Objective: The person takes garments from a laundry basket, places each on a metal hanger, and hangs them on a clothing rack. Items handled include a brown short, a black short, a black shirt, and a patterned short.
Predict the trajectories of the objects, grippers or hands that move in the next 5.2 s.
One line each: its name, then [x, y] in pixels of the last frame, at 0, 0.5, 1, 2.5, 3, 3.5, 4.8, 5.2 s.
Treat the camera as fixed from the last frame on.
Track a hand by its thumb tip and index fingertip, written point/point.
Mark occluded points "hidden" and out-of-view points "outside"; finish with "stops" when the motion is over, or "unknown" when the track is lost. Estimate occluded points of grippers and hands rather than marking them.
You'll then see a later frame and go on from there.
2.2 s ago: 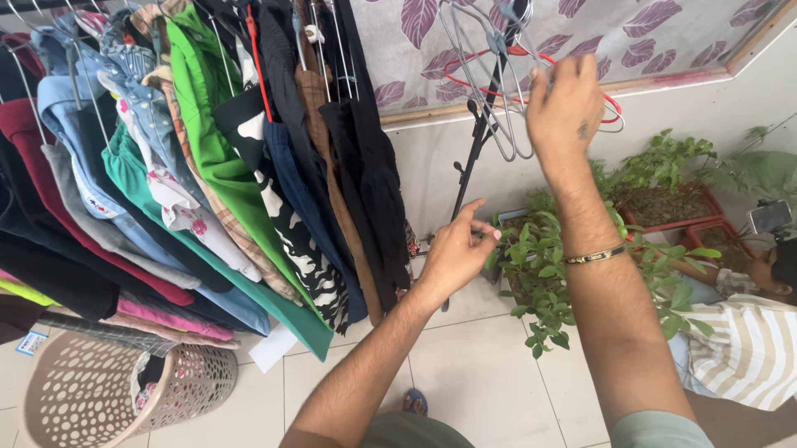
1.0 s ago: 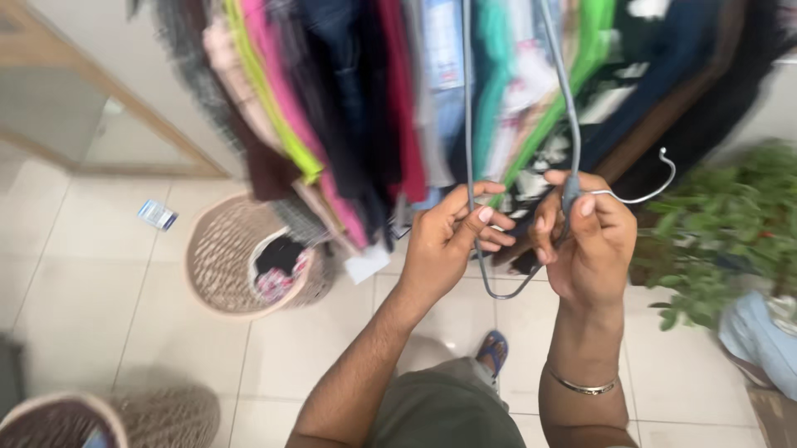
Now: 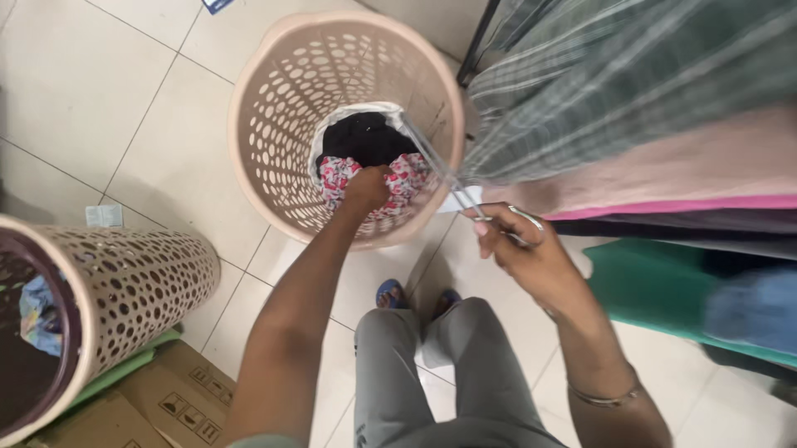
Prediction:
grey metal hanger: [467, 199] [477, 215] [637, 424] hidden hidden hidden hidden hidden
pink and white patterned shorts: [371, 184] [367, 173] [424, 266] hidden outside outside outside hidden
left hand: [386, 185]/[394, 170] [401, 194]/[392, 191] [455, 284]/[452, 233] unknown
right hand: [484, 229]/[470, 213] [478, 240]/[470, 229] outside/[618, 445] unknown

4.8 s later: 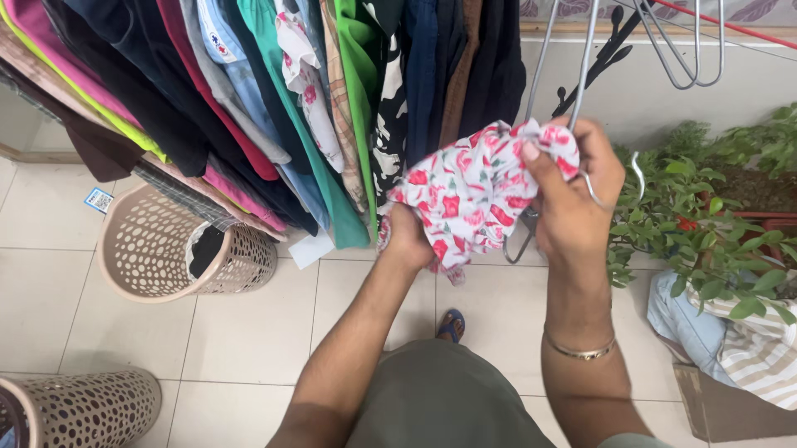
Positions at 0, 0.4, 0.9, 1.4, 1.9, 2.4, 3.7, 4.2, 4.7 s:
grey metal hanger: [558, 106] [571, 90] [551, 83] [593, 105] [583, 104] [619, 108] [504, 119] [501, 119] [521, 126]
pink and white patterned shorts: [479, 187] [456, 177] [481, 170] [463, 185] [445, 188] [476, 188] [430, 222] [449, 235] [444, 225]
left hand: [410, 181]/[453, 174] [403, 172]/[421, 181] [473, 205]/[460, 154] [426, 143]/[430, 147] [417, 122]/[416, 130] [357, 167]/[361, 149] [424, 176]/[413, 145] [472, 211]/[472, 195] [446, 176]/[430, 180]
right hand: [528, 151]/[546, 135] [549, 104]/[571, 69] [515, 106]/[550, 87] [542, 115]/[597, 88] [534, 141]/[554, 135] [579, 117]/[607, 108] [473, 177]/[484, 156] [473, 179]/[482, 156] [500, 177]/[506, 154]

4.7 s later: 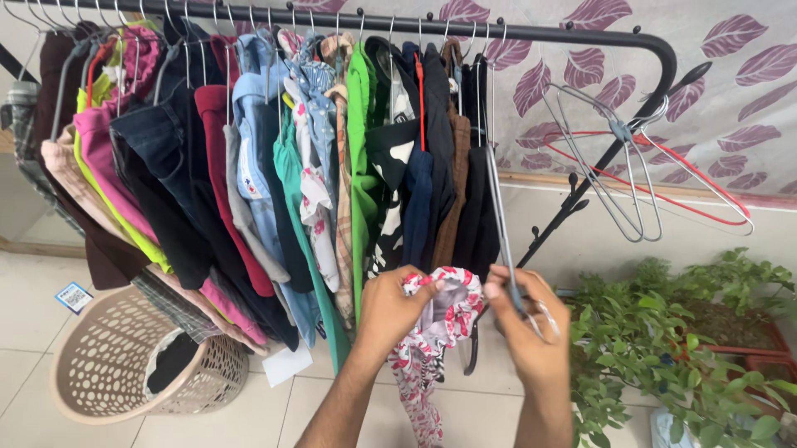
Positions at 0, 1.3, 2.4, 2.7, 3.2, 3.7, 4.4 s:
grey metal hanger: [506, 249] [451, 276] [491, 265] [483, 269] [478, 252] [514, 281] [578, 233]
pink and white patterned shorts: [436, 330] [388, 306] [463, 326] [464, 332] [485, 315] [514, 332] [591, 322]
left hand: [440, 283]/[425, 286] [383, 210]/[393, 201] [392, 229]/[386, 205] [409, 245]/[404, 237] [397, 222]/[385, 234] [439, 240]/[425, 255] [472, 237]/[448, 197]
right hand: [487, 291]/[493, 270] [483, 297]/[466, 307] [495, 257]/[494, 280] [478, 267]/[484, 288] [582, 282]/[575, 249] [596, 314]/[595, 294] [676, 319]/[654, 316]

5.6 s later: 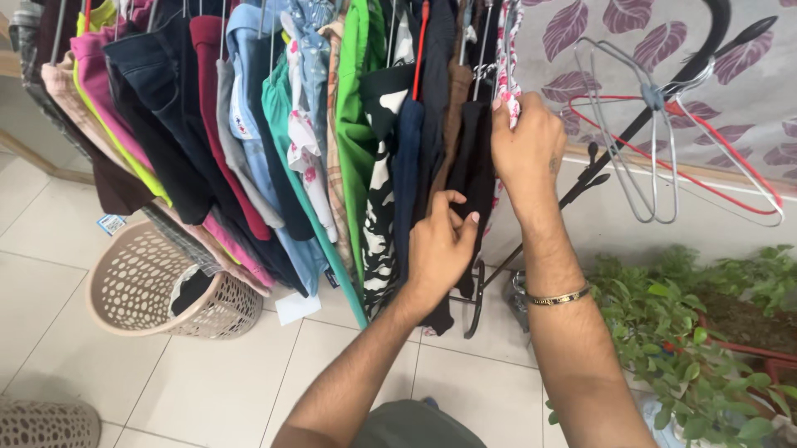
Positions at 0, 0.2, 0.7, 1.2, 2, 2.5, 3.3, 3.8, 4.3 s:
pink and white patterned shorts: [507, 81] [548, 156] stops
grey metal hanger: [633, 128] [633, 128] [646, 128] [634, 128] [659, 136] [669, 141] [651, 137] [635, 142] [631, 139]
grey metal hanger: [619, 132] [619, 132] [619, 132] [619, 132] [619, 132] [658, 147] [636, 141] hidden hidden
left hand: [474, 217]/[462, 201] [494, 224]/[484, 209] [582, 259]/[580, 238] [574, 259]/[568, 237] [558, 270]/[553, 248] [553, 276]/[548, 255] [565, 286]/[557, 265] [601, 179]/[596, 163] [627, 162]/[627, 148]
right hand: [501, 99]/[517, 109] [514, 118]/[534, 119] [646, 181]/[673, 180] [653, 159]/[666, 171] [700, 146]/[694, 156] [732, 139]/[719, 149] [688, 149]/[684, 152] [630, 162]/[635, 159] [631, 171]/[632, 160]

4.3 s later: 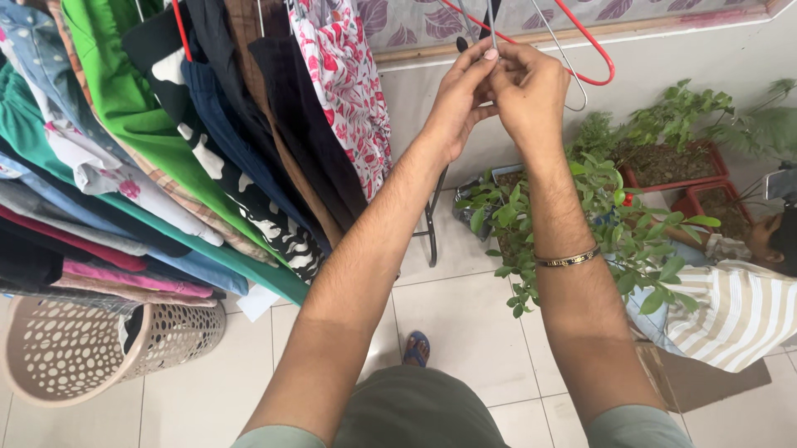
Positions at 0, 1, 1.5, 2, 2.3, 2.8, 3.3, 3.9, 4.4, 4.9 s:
grey metal hanger: [491, 27] [499, 57] [477, 117] [431, 134] [396, 138] [298, 159] [68, 239] outside outside outside
left hand: [491, 54]/[492, 39] [513, 42]/outside [511, 177]/[441, 62] [481, 201]/[390, 94] [457, 204]/[354, 103] [382, 222]/[246, 146] [179, 284]/[15, 227] [31, 355]/outside [43, 350]/outside [58, 376]/[0, 372]
right hand: [495, 64]/[495, 51] [501, 122]/[505, 97] [523, 123]/[521, 95] [460, 130]/[474, 106] [426, 135]/[437, 110] [329, 165]/[330, 137] [89, 242]/[92, 211] outside outside outside

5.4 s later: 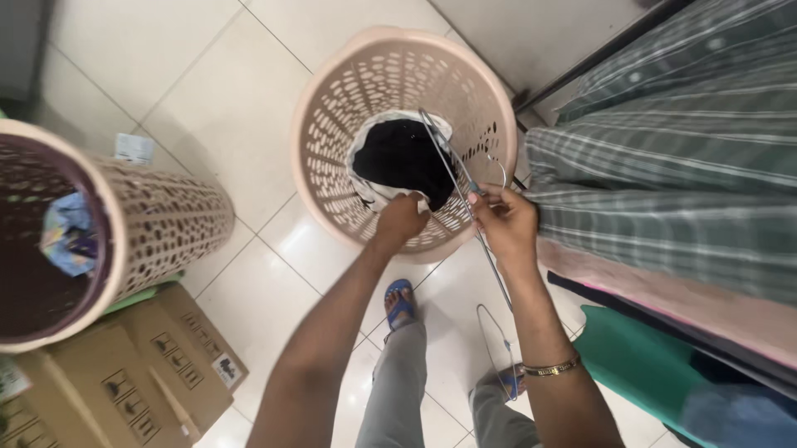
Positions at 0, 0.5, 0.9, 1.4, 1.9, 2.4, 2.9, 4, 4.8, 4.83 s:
grey metal hanger: [467, 199] [472, 184] [473, 191] [490, 222] [733, 352] hidden hidden hidden hidden hidden
left hand: [427, 212]/[422, 196] [427, 184]/[416, 142] [411, 186]/[412, 186] [401, 127]/[403, 132] [571, 351]/[654, 317] unknown
right hand: [470, 196]/[474, 185] [484, 179]/[485, 172] [485, 191]/[484, 184] [489, 226]/[497, 208] [566, 403]/[665, 344] unknown

